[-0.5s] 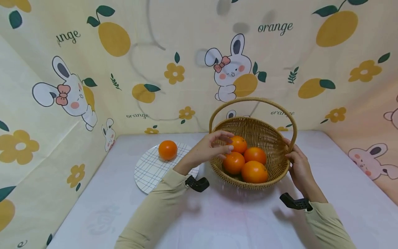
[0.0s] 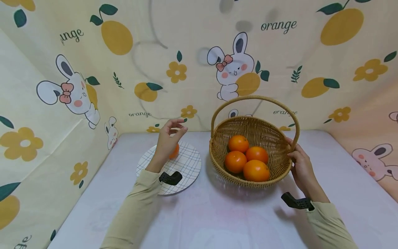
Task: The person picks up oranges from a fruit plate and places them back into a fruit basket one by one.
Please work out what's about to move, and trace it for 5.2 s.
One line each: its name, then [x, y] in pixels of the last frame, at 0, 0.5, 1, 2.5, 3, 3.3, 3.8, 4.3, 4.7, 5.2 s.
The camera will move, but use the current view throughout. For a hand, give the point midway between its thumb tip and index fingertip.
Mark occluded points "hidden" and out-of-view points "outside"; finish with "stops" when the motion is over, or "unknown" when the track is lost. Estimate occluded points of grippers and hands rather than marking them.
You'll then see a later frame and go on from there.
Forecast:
orange: [172, 150] [172, 150] [169, 149] [205, 138] [232, 135] [242, 132] [249, 125] [258, 130] [260, 134] [260, 135]
left hand: [190, 124] [174, 134] [174, 143] [211, 133] [238, 130] [249, 126] [255, 119] [264, 126] [266, 132] [266, 133]

